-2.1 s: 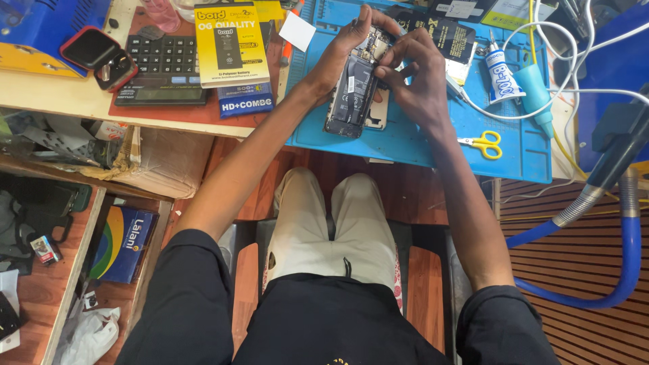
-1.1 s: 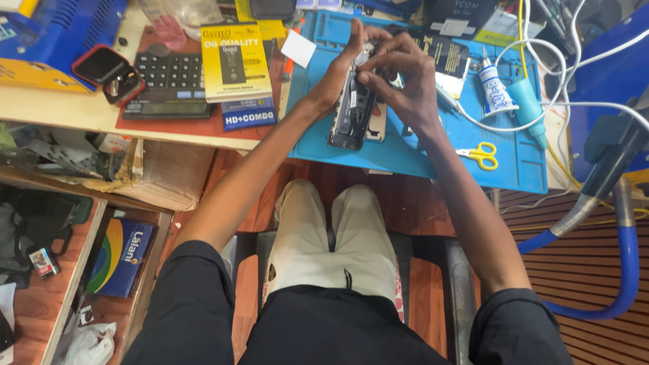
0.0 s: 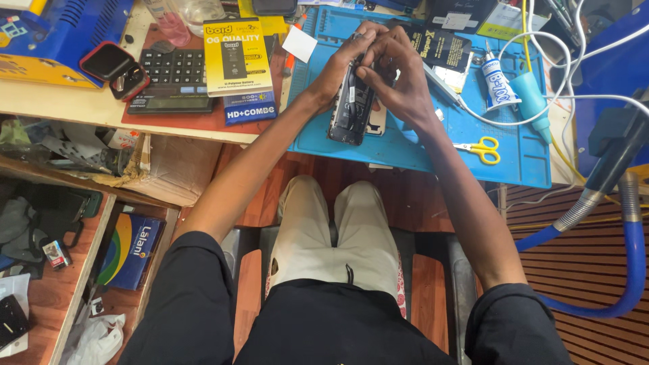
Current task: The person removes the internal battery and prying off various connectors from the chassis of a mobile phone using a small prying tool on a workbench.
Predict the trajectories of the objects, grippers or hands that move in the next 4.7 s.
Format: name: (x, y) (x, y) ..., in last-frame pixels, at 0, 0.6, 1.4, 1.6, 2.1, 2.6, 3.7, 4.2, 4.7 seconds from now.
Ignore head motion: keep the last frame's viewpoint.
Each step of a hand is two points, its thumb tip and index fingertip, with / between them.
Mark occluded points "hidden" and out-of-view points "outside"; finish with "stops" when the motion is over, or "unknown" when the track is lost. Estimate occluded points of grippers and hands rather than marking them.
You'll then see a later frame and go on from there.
opened phone chassis: (355, 91) (358, 78) (348, 64) (353, 73) (350, 72) (351, 69) (364, 39) stops
black phone battery: (352, 101) (356, 89) (349, 76) (351, 84) (349, 84) (353, 80) (366, 35) stops
left hand: (366, 31)/(387, 33) (355, 15)/(388, 23) (322, 4)/(375, 17) (339, 10)/(374, 5) (349, 18)/(370, 6) (368, 41)/(367, 11) (374, 62)/(381, 21) (377, 63)/(377, 20) (379, 68)/(380, 24)
right hand: (359, 73)/(367, 67) (401, 44)/(405, 44) (384, 56)/(392, 45) (371, 71)/(375, 42) (359, 86)/(366, 71) (366, 78)/(375, 43) (355, 97)/(355, 72) (419, 49)/(421, 42) (398, 91)/(411, 64)

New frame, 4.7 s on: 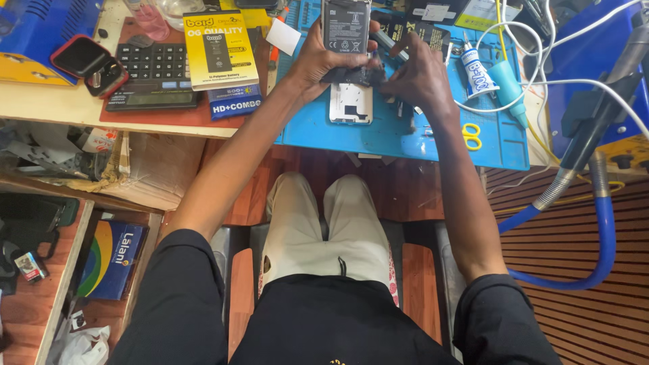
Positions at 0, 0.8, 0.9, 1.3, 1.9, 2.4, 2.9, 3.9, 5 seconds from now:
opened phone chassis: (347, 30) (346, 33) (346, 32) (349, 34) (354, 34) (350, 34) (351, 40) (351, 42) (354, 47)
black phone battery: (347, 27) (346, 34) (346, 32) (349, 34) (354, 37) (350, 36) (351, 39) stops
flat metal prying tool: hidden (424, 11) (424, 12) (415, 26) (418, 25) (415, 28) (412, 33) (410, 37) (409, 41)
left hand: (363, 62)/(363, 19) (366, 68)/(368, 31) (368, 68)/(368, 29) (368, 70)/(367, 39) (373, 74)/(372, 40) (372, 73)/(376, 14) (369, 76)/(379, 23) (364, 75)/(375, 27) (369, 73)/(380, 44)
right hand: (383, 86)/(395, 59) (422, 11)/(427, 3) (418, 15)/(435, 2) (386, 27)/(418, 9) (388, 29)/(406, 11) (390, 29)/(391, 14) (396, 34)/(390, 18) (393, 38)/(385, 16) (399, 41)/(387, 24)

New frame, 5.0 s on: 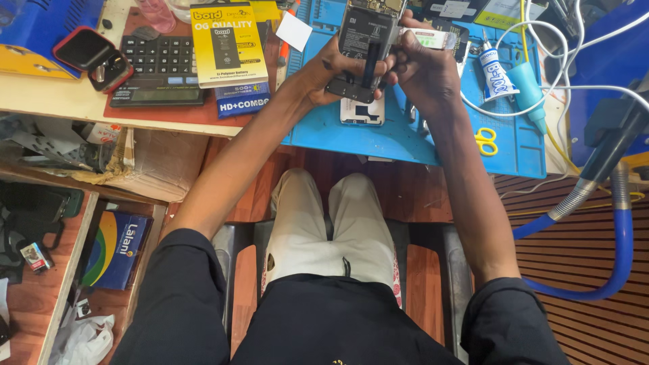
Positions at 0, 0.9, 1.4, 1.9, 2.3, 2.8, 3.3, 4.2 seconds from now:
black phone battery: (365, 36) (364, 33) (366, 40) (362, 43) (361, 45) (360, 46) (358, 54) (361, 67)
flat metal prying tool: (424, 38) (436, 37) (439, 44) (452, 13) (444, 7) (422, 7) (406, 35) (392, 90)
left hand: (380, 71)/(393, 39) (370, 63)/(388, 35) (375, 66)/(399, 19) outside/(390, 23) (342, 3)/(391, 29) outside/(392, 21) outside/(396, 27) (357, 20)/outside
right hand: (413, 37)/(401, 18) (401, 39)/(405, 29) (402, 47)/(406, 38) (430, 17)/(426, 13) (414, 17)/(413, 15) (417, 32)/(412, 6) (419, 19)/(411, 16) (379, 56)/(382, 39)

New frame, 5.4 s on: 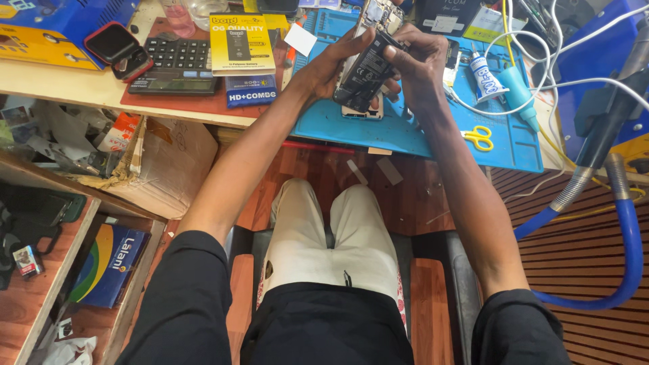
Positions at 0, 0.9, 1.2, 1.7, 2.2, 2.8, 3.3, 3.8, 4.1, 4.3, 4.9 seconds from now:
opened phone chassis: (367, 56) (359, 59) (357, 61) (358, 62) (359, 49) (353, 43) (358, 48) (345, 62) (340, 78) stops
black phone battery: (369, 69) (371, 59) (373, 57) (375, 58) (376, 51) (370, 46) (414, 18) (394, 38) (379, 44) (377, 42) (371, 56)
left hand: (364, 32)/(392, 33) (363, 27)/(396, 49) (360, 29)/(395, 49) (358, 30)/(394, 59) (360, 16)/(397, 46) (350, 12)/(385, 38) (354, 11)/(391, 23) (357, 25)/(374, 20) (351, 30)/(364, 26) (354, 31)/(353, 31) (375, 38)/(378, 23)
right hand: (386, 52)/(386, 47) (398, 46)/(397, 49) (399, 45)/(398, 49) (404, 44)/(404, 47) (401, 35)/(399, 40) (382, 45)/(382, 37) (435, 15)/(436, 3) (418, 22)/(412, 12) (397, 30)/(393, 17) (394, 32)/(394, 15) (382, 42)/(381, 34)

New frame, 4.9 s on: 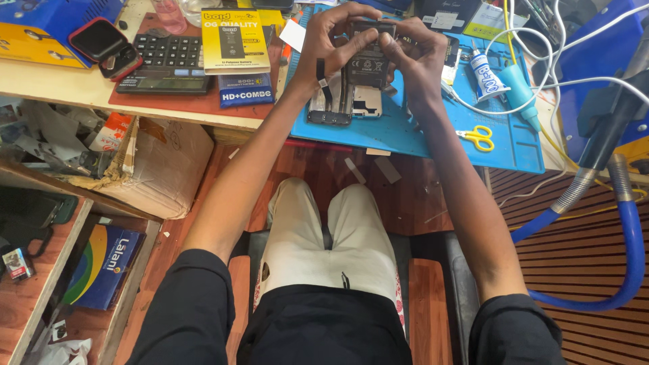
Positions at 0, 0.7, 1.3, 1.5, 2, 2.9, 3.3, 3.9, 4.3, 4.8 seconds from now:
black phone battery: (370, 54) (369, 47) (369, 59) (368, 60) (350, 44) (344, 40) (358, 56) (354, 52) (348, 55) (348, 59)
slim silver craft knife: hidden hidden hidden hidden hidden hidden hidden hidden (435, 48) (426, 28)
grey corded soldering iron: hidden hidden (418, 66) (415, 63) (433, 53) (428, 64) (428, 64) (428, 64) hidden hidden
left hand: (375, 35)/(378, 20) (368, 37)/(364, 3) (372, 29)/(364, 20) (366, 25)/(366, 7) (348, 12)/(348, 8) (341, 8)/(354, 11) (369, 38)/(375, 21) (365, 33)/(370, 22) (363, 36)/(368, 26) (364, 33)/(364, 33)
right hand: (382, 40)/(381, 31) (409, 25)/(407, 22) (433, 94)/(445, 72) (430, 93)/(438, 81) (457, 75)/(466, 68) (484, 60)/(489, 56) (481, 51)/(498, 36) unknown

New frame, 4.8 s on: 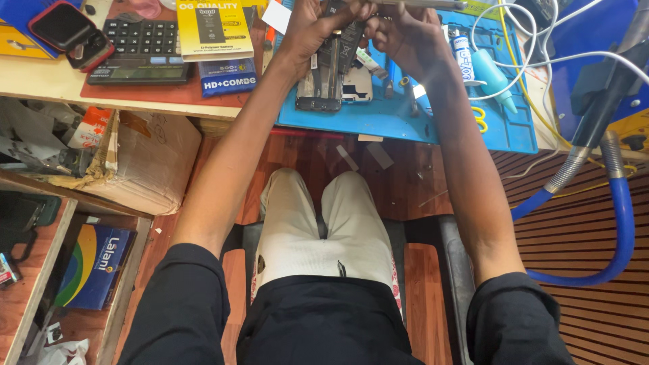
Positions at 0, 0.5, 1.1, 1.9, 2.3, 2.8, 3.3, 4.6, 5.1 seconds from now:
black phone battery: (344, 39) (344, 37) (339, 39) (346, 36) (353, 49) (362, 44) (359, 23) stops
slim silver craft knife: (424, 3) (419, 1) outside outside outside outside outside (430, 42) (431, 39)
left hand: (360, 9)/(359, 10) (361, 15)/(358, 6) (361, 17)/(359, 14) (367, 16)/(367, 4) (368, 31)/(370, 20) (388, 27)/(381, 24) (375, 14)/outside (372, 14)/outside (369, 18)/outside
right hand: (401, 12)/(383, 1) (383, 2)/(386, 6) outside/(390, 1) outside outside outside outside (386, 11)/(398, 18) (388, 9)/(398, 14)

